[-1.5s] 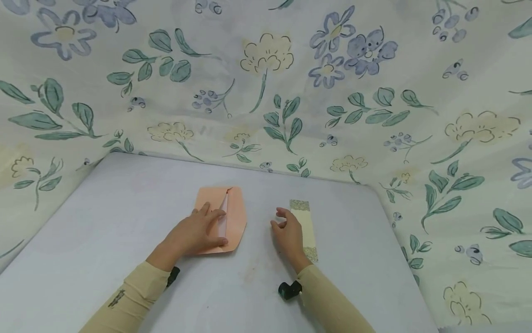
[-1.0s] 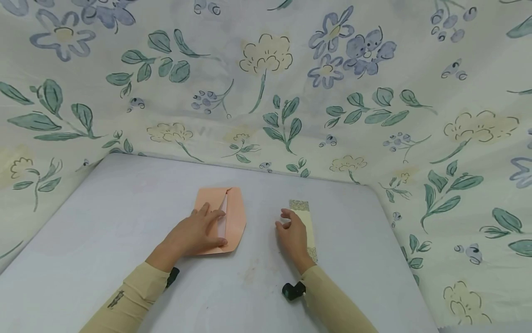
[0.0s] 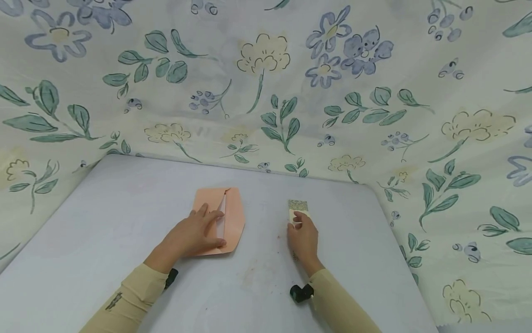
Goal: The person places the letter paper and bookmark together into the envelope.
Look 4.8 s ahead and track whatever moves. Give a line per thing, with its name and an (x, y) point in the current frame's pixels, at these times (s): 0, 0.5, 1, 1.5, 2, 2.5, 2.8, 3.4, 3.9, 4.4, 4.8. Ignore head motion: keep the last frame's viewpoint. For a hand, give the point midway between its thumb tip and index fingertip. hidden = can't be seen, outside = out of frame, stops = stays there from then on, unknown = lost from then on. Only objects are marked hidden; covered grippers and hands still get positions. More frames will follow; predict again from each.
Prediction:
right hand: (278, 218) (284, 218) (286, 221) (284, 220) (285, 221) (287, 220) (289, 219) (290, 218) (287, 216) (284, 215) (282, 214)

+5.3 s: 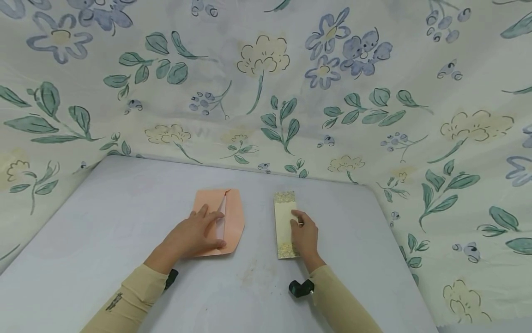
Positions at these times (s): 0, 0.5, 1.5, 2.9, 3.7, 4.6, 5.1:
cream bookmark with patterned ends: (287, 224) (285, 223) (277, 221) (266, 219) (259, 217) (252, 215) (248, 216)
right hand: (278, 215) (276, 214) (268, 212) (258, 210) (252, 208) (245, 207) (241, 206)

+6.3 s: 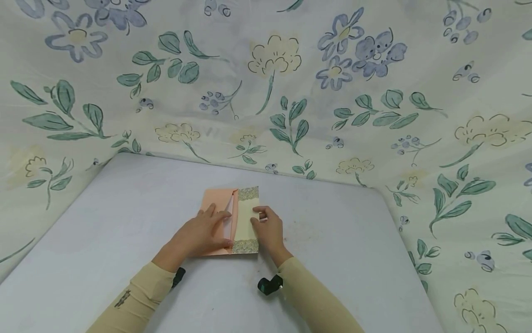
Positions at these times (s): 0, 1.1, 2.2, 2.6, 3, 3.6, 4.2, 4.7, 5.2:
cream bookmark with patterned ends: (246, 219) (241, 219) (240, 219) (239, 220) (238, 220) (234, 221) stops
right hand: (240, 212) (234, 211) (234, 214) (233, 215) (233, 215) (225, 216) (228, 214) (222, 215) (221, 216)

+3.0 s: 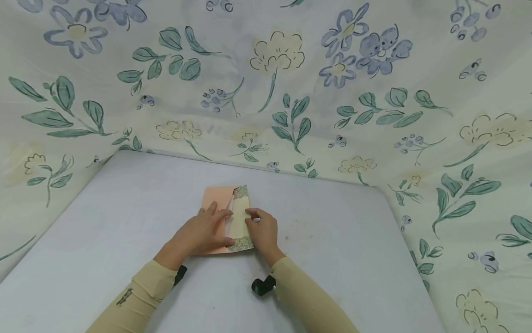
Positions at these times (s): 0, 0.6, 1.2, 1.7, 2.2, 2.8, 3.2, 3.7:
cream bookmark with patterned ends: (239, 218) (235, 220) (235, 219) (232, 219) (231, 219) (228, 221) hidden hidden
right hand: (234, 214) (227, 215) (230, 212) (223, 214) (223, 215) (221, 213) (226, 213) unknown

